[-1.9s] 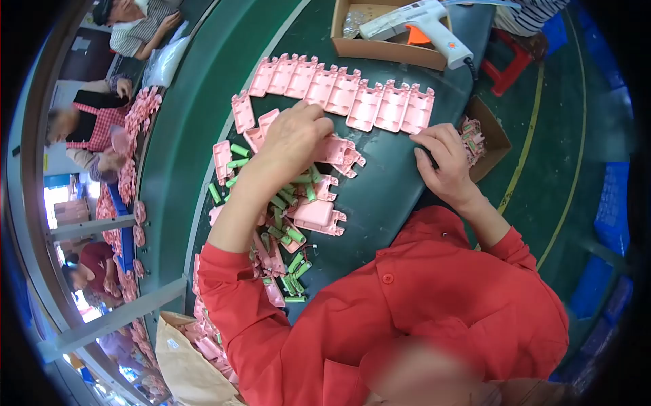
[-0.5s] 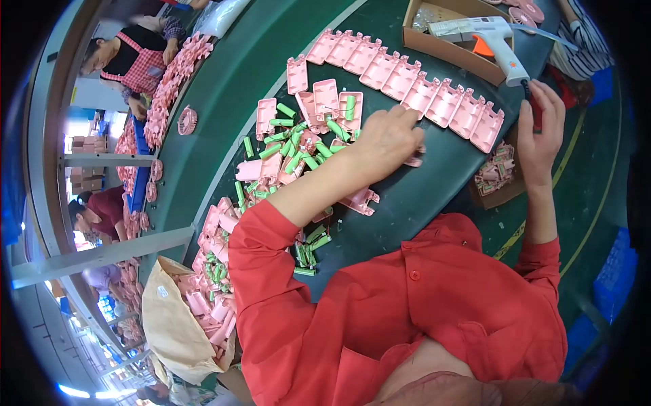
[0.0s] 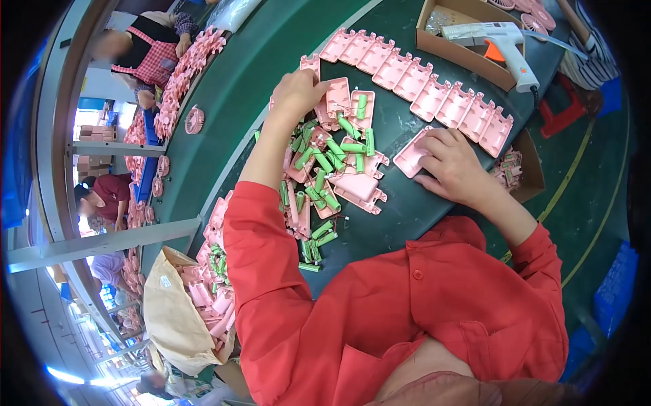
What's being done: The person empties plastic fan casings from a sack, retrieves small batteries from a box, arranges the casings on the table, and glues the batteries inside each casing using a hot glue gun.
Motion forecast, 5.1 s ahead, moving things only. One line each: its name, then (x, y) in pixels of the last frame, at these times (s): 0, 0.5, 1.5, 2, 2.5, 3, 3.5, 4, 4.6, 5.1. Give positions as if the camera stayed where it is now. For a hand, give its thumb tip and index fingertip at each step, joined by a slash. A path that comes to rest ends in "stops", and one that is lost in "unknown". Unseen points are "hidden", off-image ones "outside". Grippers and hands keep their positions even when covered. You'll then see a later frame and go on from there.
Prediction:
pink fan casing: (415, 152) (418, 162) (418, 162) (418, 162) (418, 162) (418, 162) (418, 162) (418, 162) (427, 162) (421, 147)
pink fan casing: (361, 110) (355, 119) (383, 151) (383, 151) (383, 151) (383, 151) (383, 151) (383, 151) (383, 151) (399, 161)
pink fan casing: (338, 96) (338, 96) (326, 85) (318, 87) (322, 85) (316, 88) (323, 84) stops
pink fan casing: (324, 113) (324, 113) (324, 113) (318, 114) (326, 105) (327, 111) (333, 100) (335, 98) (339, 93) (339, 93)
pink fan casing: (309, 67) (309, 67) (309, 67) (286, 73) (309, 70) (303, 77) stops
green wired battery: (361, 107) (358, 113) (383, 146) (383, 146) (383, 146) (383, 146) (383, 146) (383, 146) (383, 146) (394, 156)
left hand: (325, 85)/(315, 86) (316, 110)/(319, 92) (315, 104)/(307, 98) (293, 87)/(292, 84) (308, 86)/(304, 77) (301, 95)/(297, 89) (322, 97)/(311, 90) (322, 97)/(312, 96) (345, 97)/(336, 87) (384, 164)/(386, 141)
right hand: (426, 175)/(427, 159) (364, 115)/(357, 104) (341, 104)/(345, 93) (330, 107)/(330, 103) (340, 86)/(331, 78) (346, 120)/(341, 92) (355, 101)/(345, 77) (373, 120)/(366, 96) (427, 143)/(421, 136) (421, 171)/(430, 158)

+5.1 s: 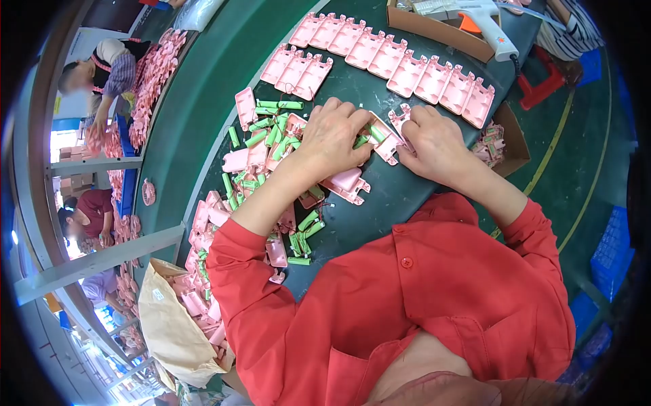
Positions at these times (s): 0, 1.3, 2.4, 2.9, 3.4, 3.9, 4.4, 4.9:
white hot glue gun: (476, 13) (476, 13) (476, 13) (476, 13) (473, 8) outside outside outside
pink fan casing: (403, 122) (409, 124) (355, 108) (354, 95) stops
pink fan casing: (381, 138) (332, 85) stops
green wired battery: (290, 105) (290, 105) (290, 105) (290, 105) (290, 105) (301, 106) (284, 99) (276, 96)
green wired battery: (375, 132) (319, 113) hidden hidden hidden hidden hidden hidden
left hand: (366, 143)/(366, 120) (328, 162)/(333, 151) (316, 128)/(310, 123) (326, 139)/(320, 136) (309, 125)/(304, 121) (301, 112)/(294, 106) (273, 91)/(281, 83) (254, 89)/(252, 80)
right hand: (404, 147)/(413, 134) (412, 141)/(416, 137) (377, 122)/(373, 117) (479, 22)/(487, 9) (485, 33)/(489, 20) (489, 31)/(499, 16) (508, 26)/(517, 14) (520, 25)/(526, 11)

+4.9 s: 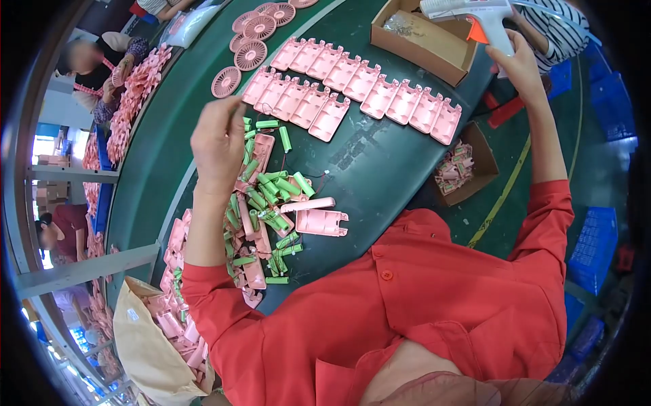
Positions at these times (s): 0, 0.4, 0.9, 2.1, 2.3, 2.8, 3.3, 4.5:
white hot glue gun: (484, 12) (500, 13) (525, 20) (478, 32) (480, 32) (544, 43) (499, 22) (479, 9)
green wired battery: (256, 115) (249, 112) (256, 124) (300, 137) (303, 138) (309, 136) (274, 131) (282, 62)
left hand: (239, 106)/(238, 97) (249, 109)/(255, 99) (253, 102)/(266, 101) (304, 119)/(303, 121) (307, 120)/(305, 121) (313, 117)/(311, 120) (274, 111)/(272, 117) (281, 46)/(281, 54)
right hand: (487, 46)/(494, 32) (502, 42)/(504, 30) (525, 33)/(518, 35) (483, 49)/(485, 50) (492, 52)/(491, 55) (538, 36)/(542, 26) (496, 43)/(491, 42) (486, 43)/(480, 38)

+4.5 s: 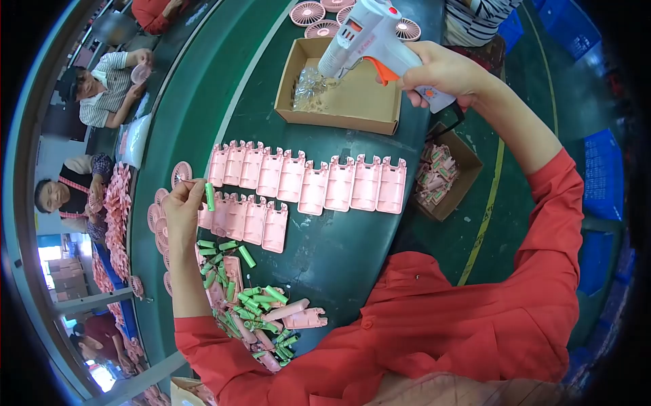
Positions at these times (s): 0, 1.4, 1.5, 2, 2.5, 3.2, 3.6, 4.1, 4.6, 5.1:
white hot glue gun: (376, 39) (200, 153) (199, 153) (205, 150) (211, 141) (208, 138) (208, 140) (209, 142) (221, 161) (216, 141)
green wired battery: (210, 196) (194, 202) (195, 200) (198, 196) (214, 167) (211, 177) stops
left hand: (201, 182)/(205, 186) (183, 194)/(188, 195) (185, 192)/(188, 195) (188, 186)/(190, 189) (207, 160)/(205, 160) (194, 200)/(193, 196) (206, 236)/(207, 232) (188, 216)/(189, 210) (185, 106)/(180, 89) (178, 194)/(167, 175)
right hand: (400, 84)/(393, 76) (228, 178)/(234, 166) (229, 179)/(234, 167) (234, 176)/(240, 165) (240, 170)/(245, 159) (235, 167)/(241, 158) (238, 169)/(243, 159) (239, 171)/(244, 162) (245, 181)/(241, 173) (244, 177)/(244, 167)

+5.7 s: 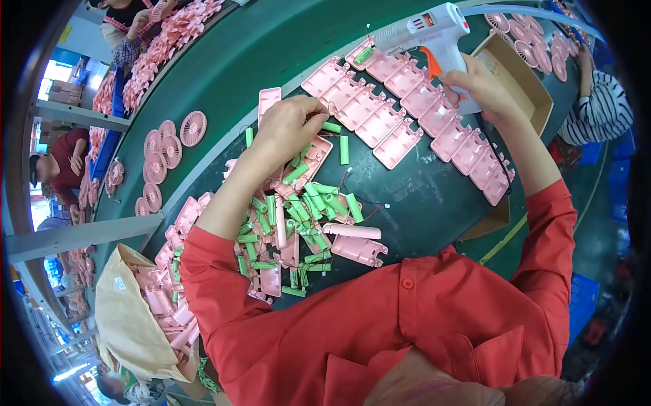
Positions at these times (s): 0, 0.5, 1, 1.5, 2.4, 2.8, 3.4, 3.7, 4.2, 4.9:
white hot glue gun: (433, 32) (434, 35) (436, 35) (441, 35) (455, 47) (455, 53) (448, 55) (453, 52) (457, 54) (473, 63)
green wired battery: (332, 127) (332, 127) (332, 127) (320, 120) (293, 106) hidden hidden hidden hidden (386, 65)
left hand: (322, 117)/(319, 111) (321, 120)/(320, 115) (318, 118)/(317, 114) (323, 126)/(324, 125) (295, 107)/(298, 99) (327, 136)/(334, 124) (329, 136)/(338, 130) (334, 129)/(337, 122) (334, 96)/(333, 95) (390, 50)/(392, 49)
right hand: (441, 77)/(440, 72) (441, 75)/(438, 72) (444, 76)/(440, 71) (450, 81)/(444, 71) (465, 93)/(457, 80) (465, 97)/(459, 90) (457, 98)/(454, 94) (460, 97)/(455, 90) (465, 99)/(459, 90) (477, 107)/(472, 99)

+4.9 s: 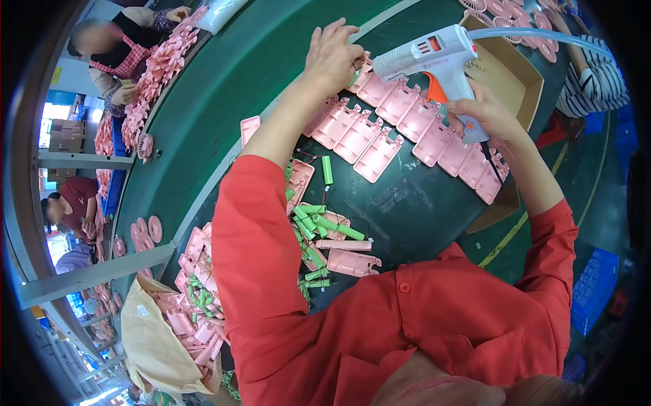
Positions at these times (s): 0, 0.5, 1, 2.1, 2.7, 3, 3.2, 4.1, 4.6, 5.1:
white hot glue gun: (439, 58) (439, 55) (419, 52) (440, 77) (451, 77) (454, 78) (459, 78) (455, 72) (465, 80) (473, 89)
green wired battery: (327, 170) (327, 170) (327, 170) (331, 149) (359, 133) (372, 87) stops
left hand: (357, 58)/(360, 57) (347, 62)/(351, 53) (323, 157)/(319, 155) (332, 152)/(324, 127) (354, 117)/(360, 118) (370, 73)/(366, 68) (378, 70)/(375, 66) (308, 132)/(304, 130) (303, 150)/(299, 142) (306, 164)/(301, 157)
right hand: (450, 106)/(445, 97) (450, 100)/(444, 95) (430, 94)/(427, 91) (454, 123)/(449, 119) (458, 122)/(452, 116) (460, 123)/(453, 117) (463, 123)/(455, 116) (460, 115)/(454, 111) (473, 124)/(463, 115) (480, 132)/(471, 123)

